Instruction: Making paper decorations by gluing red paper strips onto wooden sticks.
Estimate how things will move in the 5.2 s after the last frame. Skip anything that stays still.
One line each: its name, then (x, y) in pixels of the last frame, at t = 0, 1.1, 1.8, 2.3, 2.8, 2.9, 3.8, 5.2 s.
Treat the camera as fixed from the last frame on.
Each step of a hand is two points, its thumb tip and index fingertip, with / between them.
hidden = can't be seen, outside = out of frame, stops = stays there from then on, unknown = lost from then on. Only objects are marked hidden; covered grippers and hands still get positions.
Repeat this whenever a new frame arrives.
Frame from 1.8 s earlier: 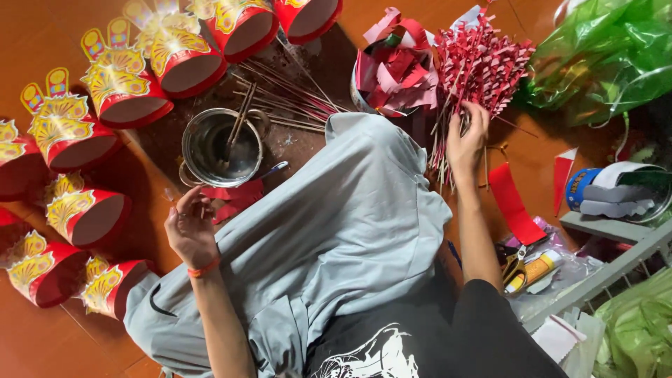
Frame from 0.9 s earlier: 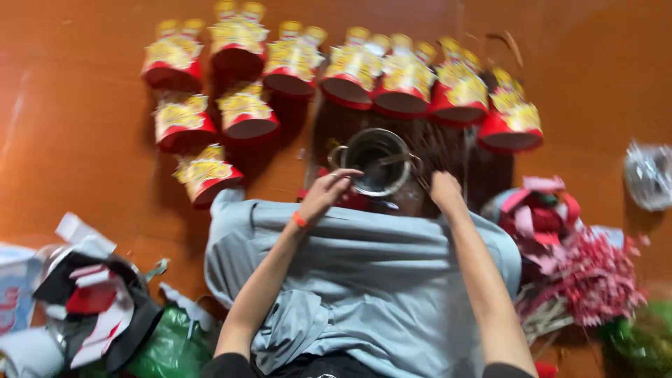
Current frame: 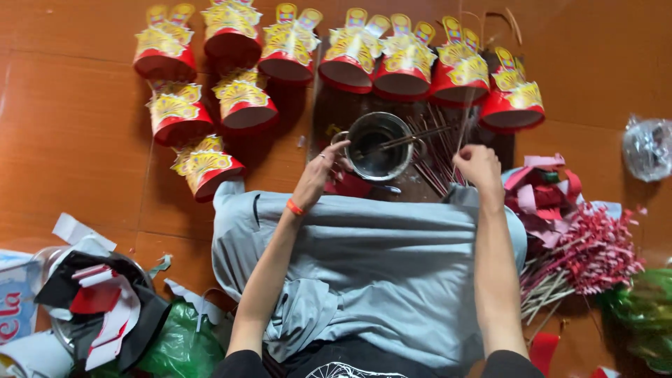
thin wooden stick: (462, 142) (400, 181) (401, 210) (406, 207) (405, 206) (404, 203) (380, 186) (383, 173)
fringed red paper strip: hidden hidden (337, 162) (334, 155) (351, 175) (352, 171) (358, 179) (365, 164)
fringed red paper strip: hidden hidden hidden hidden hidden hidden (354, 179) (361, 165)
left hand: (330, 153)/(348, 143) (338, 154)/(352, 154) (322, 137)/(334, 142) (333, 174)/(335, 165) (343, 170)/(345, 166) (342, 169)/(340, 167) (344, 188)/(344, 185) (354, 169)/(358, 162)
right hand: (456, 157)/(459, 154) (398, 177)/(398, 171) (397, 191)/(394, 185) (397, 192)/(393, 184) (397, 189)/(392, 181) (397, 188)/(393, 180) (364, 185)/(365, 167) (363, 171)/(370, 162)

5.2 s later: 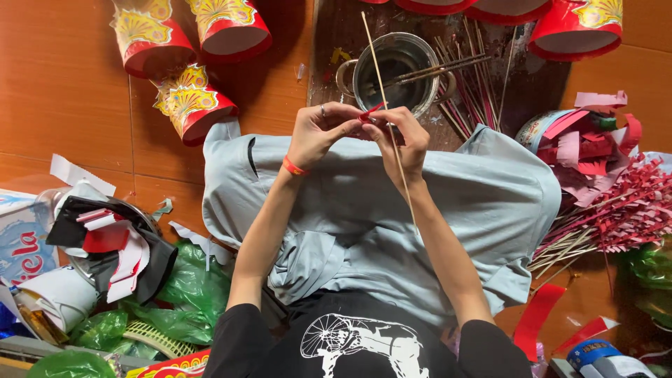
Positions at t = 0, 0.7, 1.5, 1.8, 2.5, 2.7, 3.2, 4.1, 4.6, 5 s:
thin wooden stick: (390, 126) (397, 128) (393, 130) (406, 123) (412, 121) (402, 122) (388, 133) (364, 120) (358, 133) (371, 125)
fringed red paper strip: (369, 116) (370, 110) (372, 107) (379, 106) (389, 105) (380, 107) (369, 109) (357, 108) (364, 120) (364, 116)
fringed red paper strip: (363, 118) (366, 116) (367, 112) (355, 98) (311, 91) (308, 98) stops
left hand: (356, 122)/(360, 114) (358, 122)/(361, 106) (358, 120)/(360, 109) (348, 111)/(347, 94) (318, 103)/(306, 111) (335, 98)/(352, 108) (362, 112)/(366, 112) (350, 111)/(353, 108) (359, 126)/(357, 120) (358, 123)/(359, 116)
right hand: (366, 125)/(374, 114) (376, 118)/(376, 113) (372, 121)/(374, 116) (385, 112)/(388, 112) (396, 114)/(397, 111) (388, 121)/(389, 117) (371, 130)/(377, 123) (376, 167)/(353, 135) (402, 138)/(378, 135) (384, 109)/(376, 101)

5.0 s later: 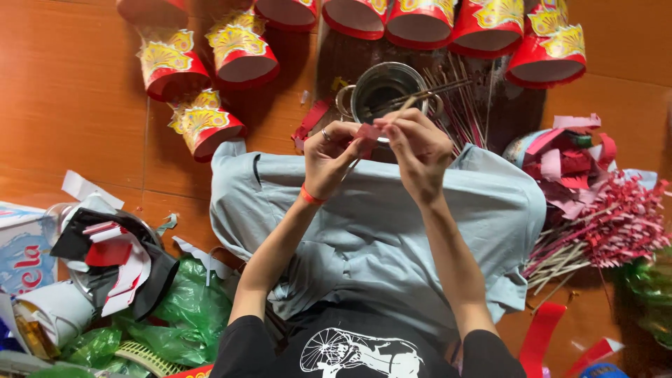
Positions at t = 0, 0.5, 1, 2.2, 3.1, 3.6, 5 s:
thin wooden stick: (375, 142) (398, 138) (410, 147) (410, 156) (417, 158) (419, 161) (408, 152)
fringed red paper strip: (369, 133) (363, 102) (371, 114) (364, 119) (365, 110) (369, 113) (373, 114)
left hand: (363, 141)/(364, 134) (360, 111)/(355, 80) (370, 123)/(373, 100) (368, 126)/(365, 109) (366, 119)/(372, 113) (364, 118)/(370, 112) (369, 129)/(369, 120)
right hand: (388, 127)/(380, 120) (388, 137)/(387, 114) (391, 137)/(387, 118) (395, 139)/(378, 117) (393, 137)/(384, 120) (392, 133)/(386, 117) (394, 138)/(384, 137)

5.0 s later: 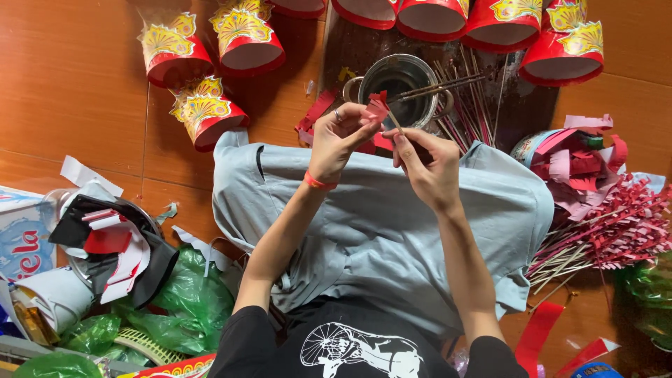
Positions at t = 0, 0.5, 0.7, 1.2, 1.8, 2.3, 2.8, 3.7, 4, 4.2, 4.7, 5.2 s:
thin wooden stick: (412, 149) (412, 149) (413, 148) (409, 148) (404, 145) (395, 150) (397, 148) (388, 145) stops
fringed red paper strip: (376, 109) (377, 115) (379, 114) (382, 110) (379, 114) (366, 117) (368, 114) (351, 102) (351, 100) (354, 103) (357, 105) (359, 100)
left hand: (372, 125)/(372, 115) (376, 132)/(378, 132) (375, 136)/(371, 136) (386, 139)/(383, 133) (383, 135)/(386, 125) (373, 127)/(374, 120) (375, 129)/(373, 129) (360, 120)/(362, 117) (363, 122)/(362, 113) (366, 124)/(364, 113) (372, 128)/(374, 118) (373, 125)/(375, 118)
right hand: (398, 135)/(387, 133) (407, 137)/(391, 139) (406, 137)/(393, 137) (401, 138)/(396, 123) (393, 140)/(391, 130) (396, 153)/(382, 155) (396, 152)/(385, 150) (394, 156)/(382, 156) (393, 155)/(382, 155) (393, 155)/(382, 153) (391, 151)/(385, 144) (390, 147)/(389, 132)

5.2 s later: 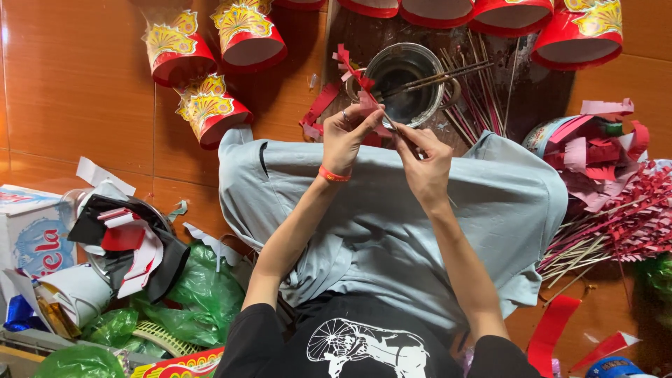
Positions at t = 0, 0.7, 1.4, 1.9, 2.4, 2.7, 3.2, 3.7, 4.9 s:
thin wooden stick: (397, 132) (394, 128) (395, 124) (393, 124) (393, 124) (392, 123) (390, 121) (379, 118) (386, 106)
fringed red paper strip: (363, 88) (360, 92) (362, 92) (360, 93) (363, 89) (365, 89) (354, 91) (350, 86) (358, 62)
left hand: (377, 115)/(380, 107) (372, 111)/(375, 107) (375, 113)/(376, 107) (377, 116)/(378, 110) (377, 116)/(378, 110) (379, 114)/(379, 104) (376, 116)/(379, 115) (369, 113)/(371, 108) (384, 116)/(378, 122)
right hand: (395, 137)/(395, 121) (401, 137)/(393, 145) (400, 136)/(395, 132) (404, 133)/(401, 131) (400, 134)/(402, 131) (400, 134)/(403, 132) (400, 133)/(404, 129) (404, 145)/(390, 153) (404, 137)/(400, 133)

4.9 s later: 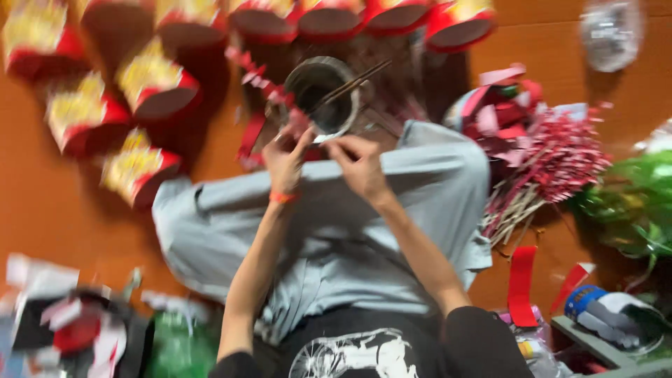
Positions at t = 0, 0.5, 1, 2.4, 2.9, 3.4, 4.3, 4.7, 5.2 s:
thin wooden stick: (307, 122) (307, 122) (309, 117) (301, 119) (309, 113) (299, 124) (245, 139) (247, 136) (254, 135)
fringed red paper strip: (269, 89) (274, 90) (278, 80) (263, 86) (280, 83) (261, 93) (192, 119) (202, 118) (208, 121)
left hand: (309, 131)/(306, 138) (305, 129)/(304, 125) (309, 128)/(312, 123) (287, 121)/(298, 113) (304, 129)/(317, 125) (303, 126)/(302, 128) (237, 136)/(239, 138) (246, 137)/(248, 138) (253, 137)/(261, 133)
right hand: (331, 145)/(327, 142) (334, 149)/(332, 144) (334, 150)/(335, 142) (337, 154)/(334, 145) (334, 143)/(335, 136) (320, 152)/(316, 140) (306, 127)/(304, 126) (303, 121)/(302, 120) (281, 156)/(251, 141)

